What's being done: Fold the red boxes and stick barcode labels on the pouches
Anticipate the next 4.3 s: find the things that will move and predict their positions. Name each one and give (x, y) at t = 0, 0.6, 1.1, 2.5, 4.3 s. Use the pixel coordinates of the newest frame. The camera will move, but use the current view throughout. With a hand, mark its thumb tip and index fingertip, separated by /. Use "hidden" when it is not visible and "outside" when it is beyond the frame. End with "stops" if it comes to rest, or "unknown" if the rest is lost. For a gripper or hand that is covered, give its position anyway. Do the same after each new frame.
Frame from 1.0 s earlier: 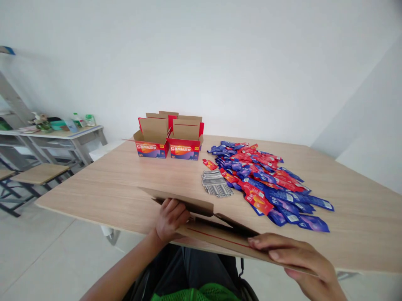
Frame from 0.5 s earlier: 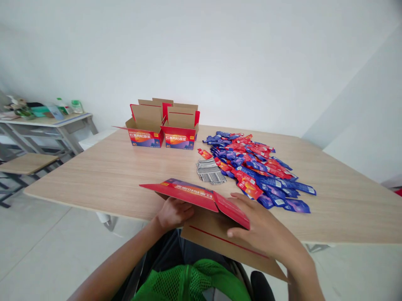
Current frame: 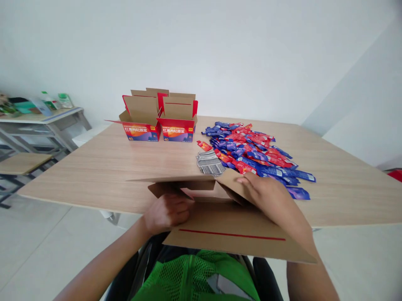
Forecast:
red printed cardboard box: (210, 209) (215, 191) (217, 210) (213, 212) (221, 226)
left hand: (189, 215)/(183, 219) (187, 236)/(192, 211) unknown
right hand: (241, 180)/(241, 183) (243, 179)/(248, 189) (231, 206)/(237, 198) (225, 188)/(225, 168) (211, 186)/(207, 191)

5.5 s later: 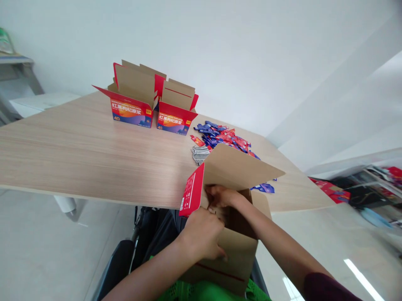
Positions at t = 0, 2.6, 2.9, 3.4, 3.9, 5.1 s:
red printed cardboard box: (223, 213) (211, 205) (211, 196) (212, 202) (218, 202) (224, 208)
left hand: (228, 263)/(215, 232) (224, 247)/(201, 218) (229, 238)/(210, 211) (232, 245)/(214, 216) (224, 245)/(209, 216) (228, 254)/(212, 228)
right hand: (212, 212)/(208, 202) (238, 176)/(231, 182) (233, 174)/(233, 178) (213, 186)/(208, 190) (199, 186)/(201, 182) (201, 202)/(201, 200)

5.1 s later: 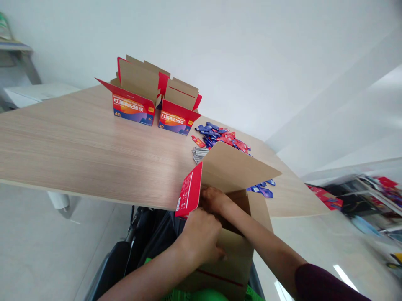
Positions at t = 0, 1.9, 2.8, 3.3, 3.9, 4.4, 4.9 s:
red printed cardboard box: (225, 213) (224, 209) (214, 193) (212, 193) (217, 174) (210, 179) (205, 178)
left hand: (229, 261)/(213, 233) (202, 196)/(196, 206) (183, 193)/(198, 192) (180, 200)/(192, 191) (197, 177)/(187, 183) (192, 173)/(180, 180) (180, 174)/(169, 182)
right hand: (201, 205)/(201, 203) (216, 206)/(211, 203) (206, 195)/(203, 194) (197, 193)/(193, 195) (257, 161)/(231, 166) (237, 213)/(225, 200) (226, 209)/(221, 199)

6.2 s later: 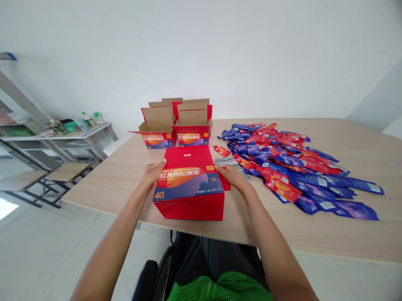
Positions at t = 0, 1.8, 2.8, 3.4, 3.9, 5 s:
red printed cardboard box: (190, 182) (221, 199) (250, 247) (267, 278) (263, 293) (254, 300)
left hand: (170, 157)/(165, 171) (183, 205)/(187, 200) (219, 262)/(217, 258) (214, 285)/(214, 289) outside/(213, 300) (177, 273)/(178, 239)
right hand: (213, 163)/(213, 172) (287, 230)/(279, 221) (236, 232)/(230, 215) (256, 236)/(251, 225) (248, 240)/(241, 232) (224, 236)/(223, 233)

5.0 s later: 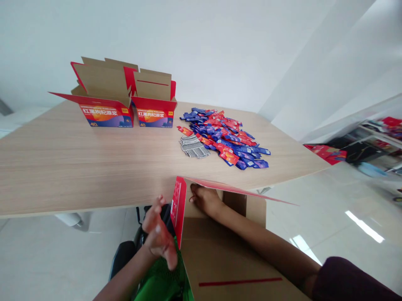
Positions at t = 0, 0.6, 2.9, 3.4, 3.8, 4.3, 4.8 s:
red printed cardboard box: (217, 230) (215, 224) (216, 186) (212, 183) (215, 181) (210, 172) (192, 169)
left hand: (163, 232)/(158, 206) (187, 230)/(175, 189) (199, 209)/(198, 189) (193, 198)/(192, 190) (193, 182)/(189, 178) (188, 179)/(177, 180) (172, 177)/(173, 174)
right hand: (193, 198)/(192, 196) (191, 199)/(190, 197) (282, 182)/(268, 166) (217, 173)/(228, 158) unknown

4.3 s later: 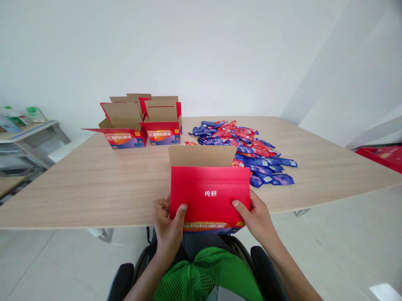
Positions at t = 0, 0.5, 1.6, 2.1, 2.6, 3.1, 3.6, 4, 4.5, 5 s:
red printed cardboard box: (209, 194) (192, 190) (161, 144) (160, 136) (159, 128) (160, 129) (160, 129) (158, 127) stops
left hand: (182, 202)/(173, 202) (167, 199)/(170, 196) (162, 153)/(152, 140) (160, 142)/(151, 130) (159, 134)/(151, 125) (147, 144)/(124, 143) (146, 140)/(122, 136) (149, 139)/(133, 132) (171, 147)/(167, 139) (148, 137)/(137, 136)
right hand: (233, 199)/(232, 192) (209, 191)/(210, 184) (179, 165)/(177, 155) (151, 192)/(154, 189) (150, 193)/(153, 190) (154, 191)/(154, 189) (148, 199)/(153, 191) (147, 199)/(152, 191) (150, 195)/(153, 190) (148, 194)/(152, 189)

